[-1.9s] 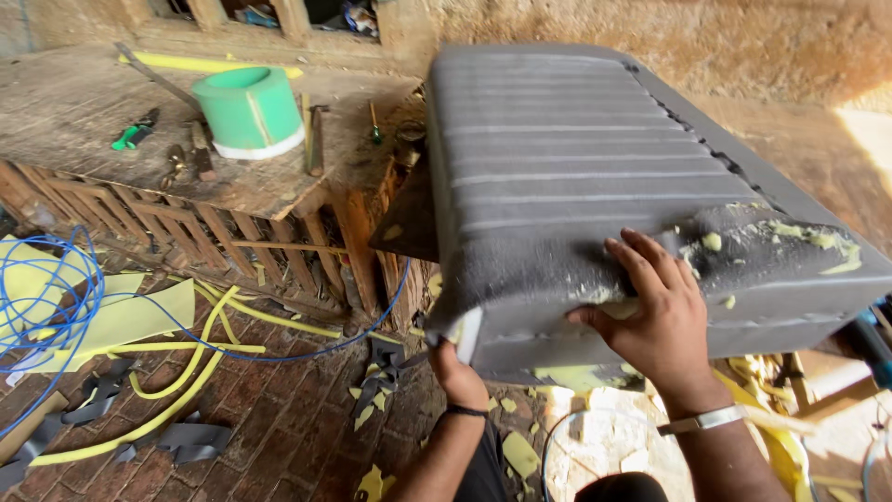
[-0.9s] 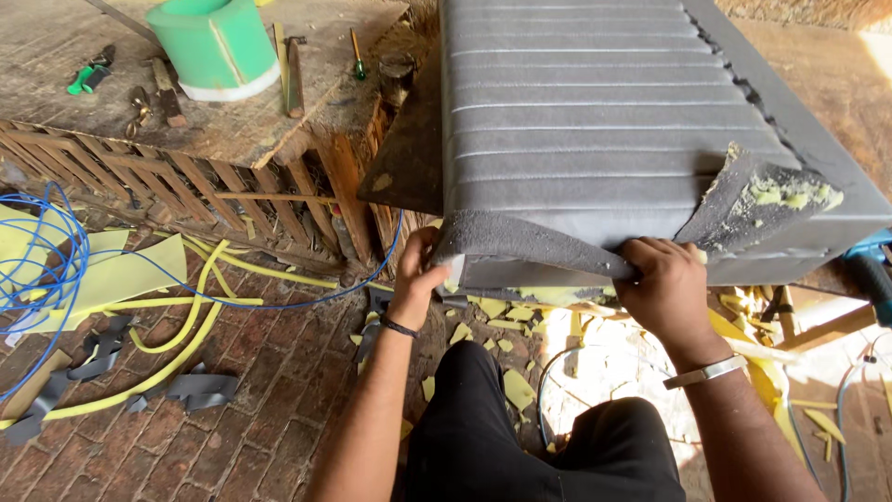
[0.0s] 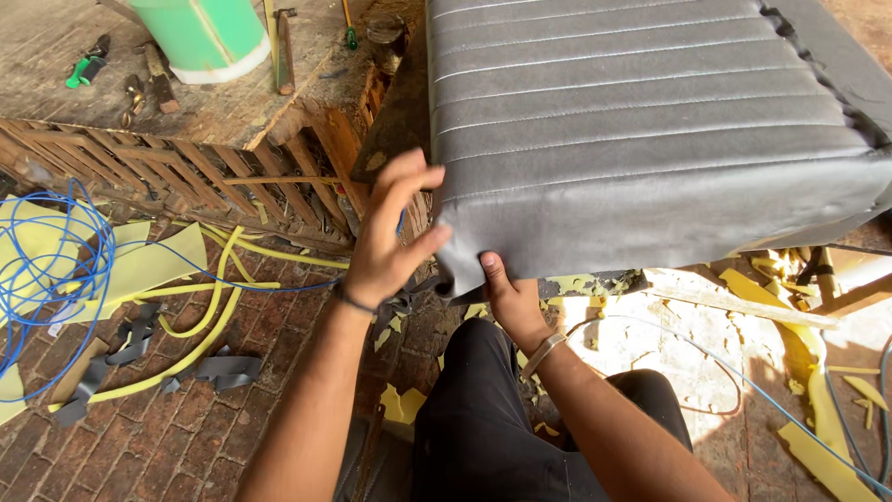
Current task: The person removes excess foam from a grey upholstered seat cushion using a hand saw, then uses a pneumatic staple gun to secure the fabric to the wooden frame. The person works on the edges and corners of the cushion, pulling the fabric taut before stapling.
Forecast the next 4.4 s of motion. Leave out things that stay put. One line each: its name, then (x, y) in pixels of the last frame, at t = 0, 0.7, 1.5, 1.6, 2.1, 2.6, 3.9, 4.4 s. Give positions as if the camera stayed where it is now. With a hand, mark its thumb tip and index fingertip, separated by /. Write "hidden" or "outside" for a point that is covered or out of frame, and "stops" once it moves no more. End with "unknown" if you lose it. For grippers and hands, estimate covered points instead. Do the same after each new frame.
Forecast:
grey upholstered seat cushion: (634, 119) (657, 109) stops
blue pneumatic staple gun: outside outside (745, 333) (723, 346) (535, 295) (526, 297) (737, 59) (737, 59)
left hand: (449, 236)/(441, 183) (468, 233)/(466, 132) (465, 247)/(469, 149) (460, 246)/(470, 150) (440, 207)/(483, 144) (431, 202)/(488, 143) (752, 213)/(835, 172) (780, 195)/(813, 186)
right hand: (483, 251)/(478, 264) (773, 277)/(809, 269) unknown

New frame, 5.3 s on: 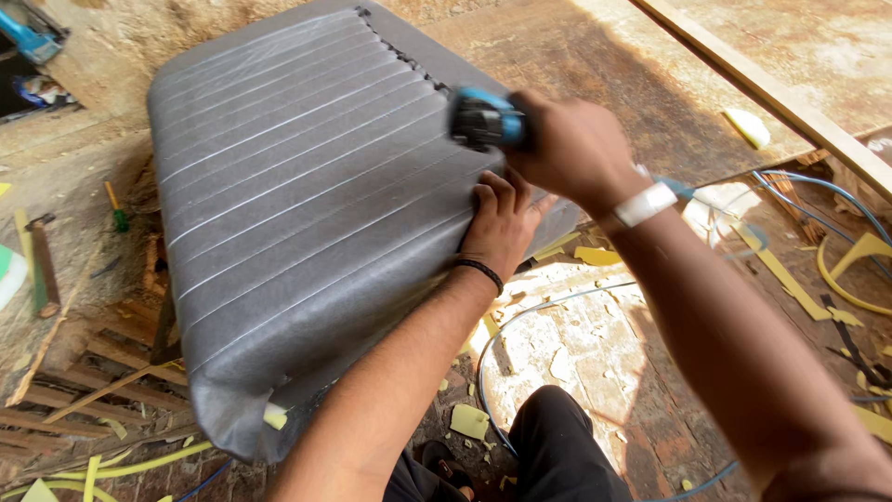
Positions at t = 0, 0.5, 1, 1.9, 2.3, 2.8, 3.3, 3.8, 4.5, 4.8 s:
blue pneumatic staple gun: (505, 121) (571, 267) (578, 268) (386, 145) (392, 147) (392, 147) (392, 147) (392, 137) (480, 346) (464, 346)
left hand: (528, 208)/(554, 183) (517, 211)/(544, 186) (517, 232)/(545, 177) (409, 227)/(391, 183) (417, 241)/(410, 194) (426, 286)/(453, 258) (430, 274)/(439, 262) (431, 270)/(439, 260) (405, 273)/(443, 258) (401, 294)/(443, 259)
right hand: (514, 154)/(518, 121) (557, 293)/(560, 287) (563, 295)/(565, 296) (384, 172)/(388, 154) (461, 281)/(447, 301) (455, 293)/(450, 303) (420, 299)/(430, 322) (390, 168)/(392, 107) (480, 372)/(481, 330) (479, 374)/(471, 327)

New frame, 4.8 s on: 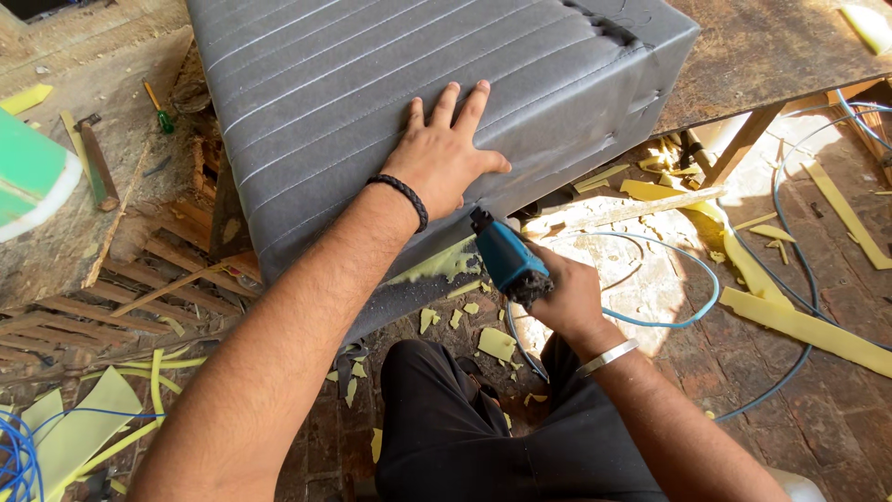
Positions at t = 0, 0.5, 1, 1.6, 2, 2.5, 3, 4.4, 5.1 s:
blue pneumatic staple gun: (516, 262) (556, 254) (621, 204) (601, 209) (578, 229) (554, 250) (471, 282) (486, 311) (640, 129)
left hand: (459, 202)/(507, 166) (519, 167)/(557, 71) (554, 135)/(595, 108) (541, 145)/(594, 106) (499, 181)/(524, 86) (404, 233)/(376, 128) (392, 249)/(345, 162) (350, 256)/(305, 191) (322, 272)/(276, 233)
right hand: (529, 290)/(524, 242) (545, 279)/(556, 263) (592, 226)/(601, 212) (582, 236)/(586, 227) (560, 252)/(568, 248) (540, 274)/(552, 270) (487, 311)/(477, 261) (512, 340)/(497, 290) (642, 165)/(651, 99)

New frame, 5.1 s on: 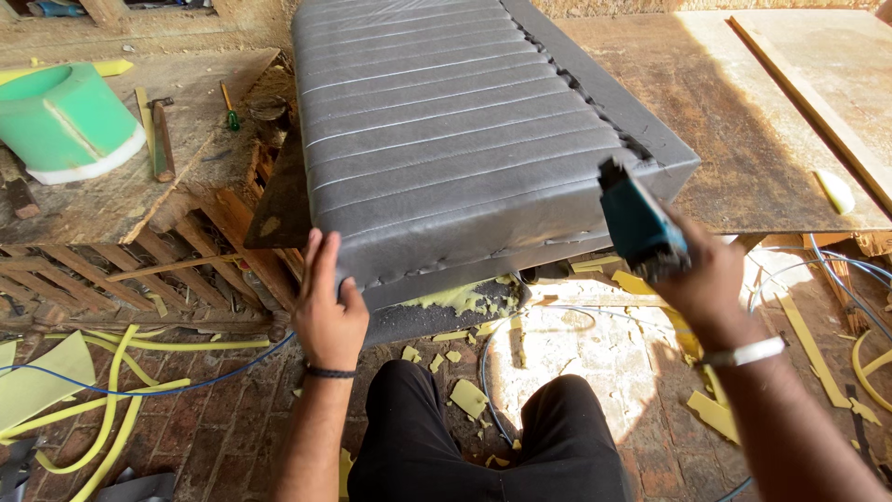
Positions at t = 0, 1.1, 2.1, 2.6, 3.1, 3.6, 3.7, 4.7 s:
grey upholstered seat cushion: (467, 146) (472, 155) (651, 31) (606, 59) (596, 41) (619, 25) (616, 33) (619, 38)
blue pneumatic staple gun: (644, 226) (596, 155) outside outside outside (844, 52) (815, 33) (745, 66)
left hand: (350, 280)/(325, 236) (353, 305)/(359, 309) outside outside outside outside outside (632, 40)/(643, 33)
right hand: (640, 255)/(656, 205) (595, 184)/(591, 131) outside outside outside (745, 93)/(789, 77) (733, 86)/(769, 74) (689, 121)/(712, 115)

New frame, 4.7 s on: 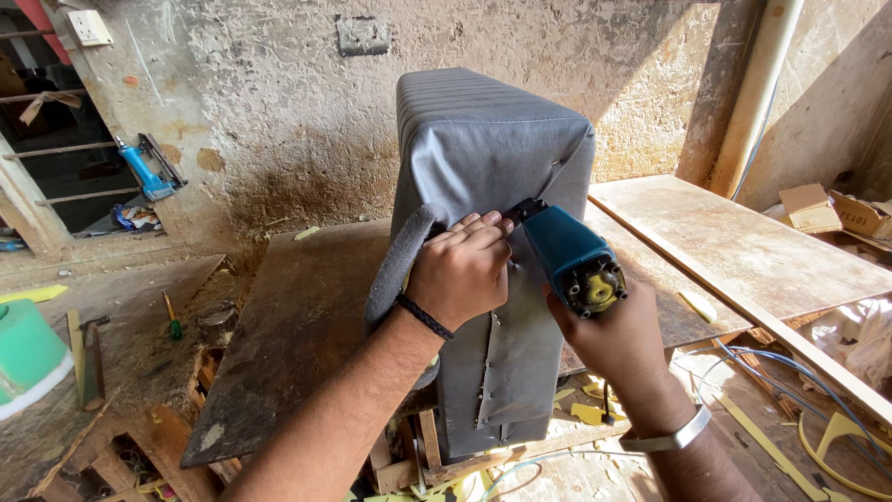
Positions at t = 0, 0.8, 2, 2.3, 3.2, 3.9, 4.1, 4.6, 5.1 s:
grey upholstered seat cushion: (488, 251) (489, 250) (491, 247) (492, 254) (492, 252) (420, 242) (430, 275) (454, 321) (462, 321)
blue pneumatic staple gun: (571, 258) (569, 263) (543, 275) (562, 297) (597, 321) (519, 338) (501, 397) outside (708, 458)
left hand: (497, 251)/(503, 245) (429, 228)/(422, 241) (421, 238)/(416, 254) (419, 241)/(412, 239) (446, 358)/(445, 370) (391, 219)/(311, 143) (390, 255)/(373, 189) (469, 391)/(508, 374) (509, 457)/(544, 396)
right hand: (550, 296)/(565, 289) (538, 296)/(557, 287) (526, 308)/(544, 310) (541, 336)/(558, 327) (567, 322)/(579, 331) (481, 335)/(488, 348) (468, 380)/(471, 402) outside outside/(692, 476)

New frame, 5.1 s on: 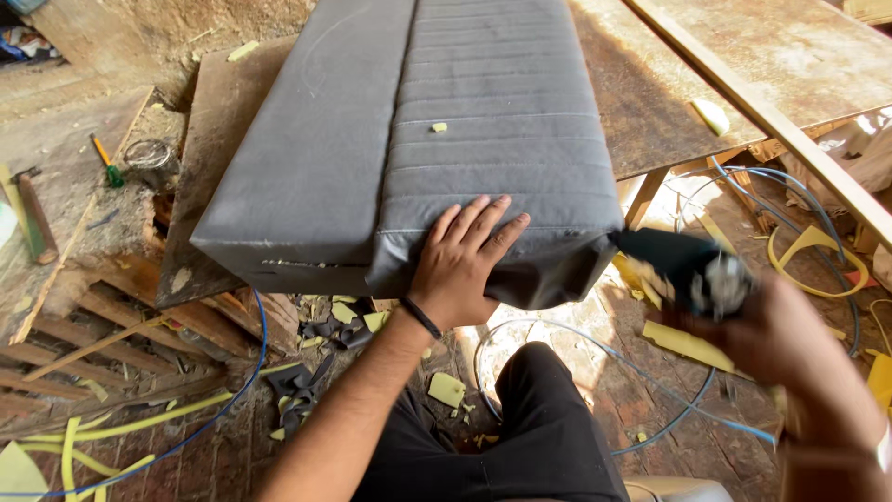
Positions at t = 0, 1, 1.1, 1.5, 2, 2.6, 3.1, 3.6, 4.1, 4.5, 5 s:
grey upholstered seat cushion: (425, 139) (428, 150) (426, 151) (405, 150) (381, 162) stops
blue pneumatic staple gun: (693, 272) (491, 137) stops
left hand: (483, 282)/(522, 220) (295, 209)/(251, 228) (300, 231)/(251, 239) (288, 263)/(291, 246) (526, 218)/(546, 196) (574, 209)/(594, 168) (593, 212)/(592, 187) (591, 221)/(585, 216) (580, 219)/(584, 217) (594, 220)/(583, 216) (546, 239)/(585, 156)
right hand: (654, 318)/(668, 289) (525, 209)/(532, 179) (537, 195)/(540, 168) (496, 187)/(498, 167) (561, 255)/(565, 246) (550, 253)/(538, 263) (553, 263)/(542, 274) (563, 280)/(551, 289) (558, 277)/(545, 287) (558, 277)/(546, 286) (540, 252)/(531, 264)

